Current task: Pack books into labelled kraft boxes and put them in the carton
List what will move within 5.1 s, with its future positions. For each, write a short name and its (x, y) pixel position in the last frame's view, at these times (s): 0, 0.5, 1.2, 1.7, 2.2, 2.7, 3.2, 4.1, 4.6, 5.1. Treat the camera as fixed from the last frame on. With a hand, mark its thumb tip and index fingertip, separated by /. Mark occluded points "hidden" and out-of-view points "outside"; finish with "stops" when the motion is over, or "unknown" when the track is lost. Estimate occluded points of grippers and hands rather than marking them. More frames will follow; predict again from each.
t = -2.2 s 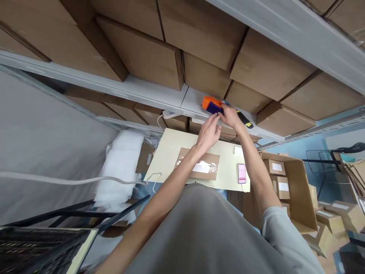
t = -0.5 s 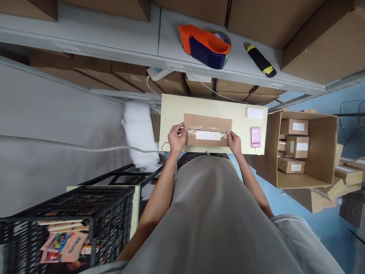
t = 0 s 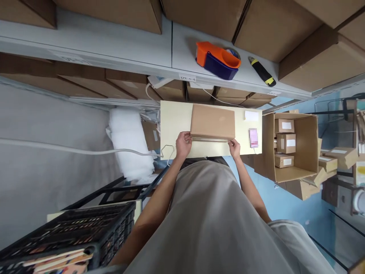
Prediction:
taped kraft box with white labels: (213, 123) (212, 126) (213, 133) (213, 132) (212, 129) stops
white shipping label: (252, 116) (252, 116) (252, 116) (252, 116) (252, 116) (252, 116) (252, 116) (254, 115) (260, 113) (259, 117)
left hand: (190, 139)/(190, 133) (195, 142)/(193, 132) (198, 152)/(190, 132) (199, 143)/(194, 131) (196, 134)/(191, 131) (240, 121)/(240, 118) (238, 121)/(238, 118) (251, 117)/(252, 117) (256, 120)/(259, 118) (250, 120)/(253, 115)
right hand: (228, 140)/(227, 140) (225, 140)/(226, 139) (236, 141)/(236, 137) (228, 144)/(229, 138) (229, 130)/(226, 131) (256, 120)/(255, 120) (253, 120)/(251, 119) (254, 112)/(254, 111) (263, 108)/(261, 110) (267, 115)/(264, 118)

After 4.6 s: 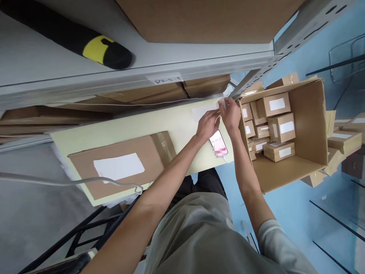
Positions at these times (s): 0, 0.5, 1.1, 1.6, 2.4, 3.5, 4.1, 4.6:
white shipping label: (221, 105) (225, 110) (242, 117) (190, 153) (146, 215) (125, 209) (123, 253) (121, 260)
left hand: (217, 118)/(222, 113) (212, 118)/(218, 107) (220, 120)/(220, 111) (191, 172)/(196, 168) outside/(141, 234) (95, 238)/(109, 207) outside/(124, 254) outside/(126, 257)
right hand: (219, 99)/(222, 100) (235, 104)/(233, 109) (253, 116)/(250, 120) (194, 175)/(190, 172) (140, 252)/(138, 194) (149, 242)/(150, 216) outside/(120, 239) outside/(110, 255)

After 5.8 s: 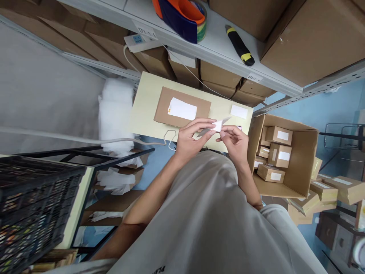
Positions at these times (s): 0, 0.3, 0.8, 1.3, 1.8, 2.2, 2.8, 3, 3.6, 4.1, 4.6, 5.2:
white shipping label: (216, 126) (218, 128) (205, 132) (146, 118) (75, 108) (36, 98) (90, 101) (125, 111) (190, 130) (191, 110) (183, 112) (182, 109)
label backing paper: hidden hidden hidden (165, 123) (72, 95) (93, 78) hidden hidden hidden hidden hidden hidden
left hand: (216, 132)/(216, 128) (218, 134)/(218, 127) (205, 128)/(206, 130) (126, 116)/(129, 121) (58, 109)/(69, 115) (17, 97)/(39, 106) (90, 128)/(92, 129) (117, 137)/(115, 139) (184, 148)/(187, 149) (183, 122)/(182, 116) (174, 114)/(175, 116) (168, 106)/(169, 108)
right hand: (219, 131)/(218, 131) (220, 131)/(219, 132) (206, 131)/(208, 135) (175, 132)/(180, 133) (51, 69)/(83, 81) (85, 70)/(84, 71) (99, 96)/(129, 104) (127, 96)/(146, 97) (188, 115)/(191, 117) (201, 113)/(202, 116) (193, 116)/(195, 119) (194, 114)/(196, 117)

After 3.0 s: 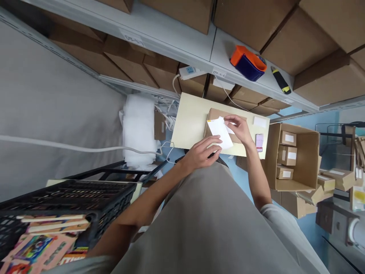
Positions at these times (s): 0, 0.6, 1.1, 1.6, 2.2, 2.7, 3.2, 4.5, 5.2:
white shipping label: (220, 132) (265, 140) (271, 127) (254, 128) (233, 124) (230, 124) stops
left hand: (218, 151)/(220, 153) (251, 155)/(257, 155) (240, 135)/(232, 129) (237, 130)/(230, 131) (219, 122)/(218, 123) (216, 124)/(216, 126) (215, 124)/(216, 126) (221, 128)/(219, 118) (222, 134)/(222, 124)
right hand: (224, 122)/(224, 120) (251, 131)/(248, 131) (263, 129)/(260, 131) (257, 132)/(254, 133) (239, 127)/(239, 129) (236, 128)/(235, 130) (235, 128)/(235, 130) (231, 129)/(234, 122) (227, 132)/(228, 124)

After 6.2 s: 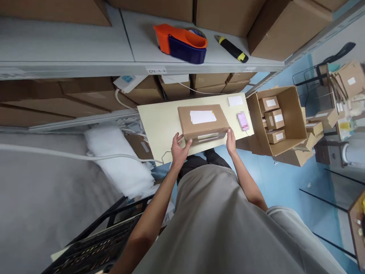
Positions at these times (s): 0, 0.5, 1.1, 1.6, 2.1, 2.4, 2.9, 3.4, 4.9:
taped kraft box with white labels: (204, 123) (215, 136) (277, 118) (274, 130) (274, 121) (270, 121) (266, 121) stops
white shipping label: (203, 116) (214, 123) (273, 110) (273, 127) (270, 121) (267, 121) (264, 121) stops
left hand: (190, 139)/(179, 132) (202, 137)/(196, 133) (276, 123)/(271, 115) (276, 119)/(269, 123) (277, 117)/(273, 115) (272, 120)/(272, 120) (257, 130)/(255, 130) (223, 152)/(223, 150) unknown

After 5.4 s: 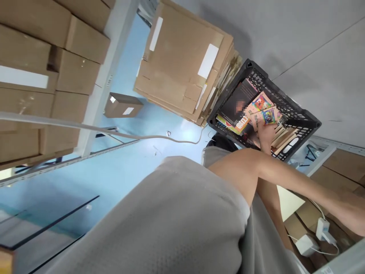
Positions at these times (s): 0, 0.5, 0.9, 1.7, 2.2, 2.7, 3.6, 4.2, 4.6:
pink picture book: (263, 116) (264, 119) (292, 184) (278, 243) (297, 270) (304, 263) (304, 267) outside (303, 273)
right hand: (259, 119)/(270, 124) (277, 135)/(269, 137) (292, 180)/(291, 180) (273, 241)/(271, 231) (289, 254)/(286, 247) (298, 264)/(291, 248) (301, 271)/(295, 254) (301, 268)/(295, 253) outside/(293, 257)

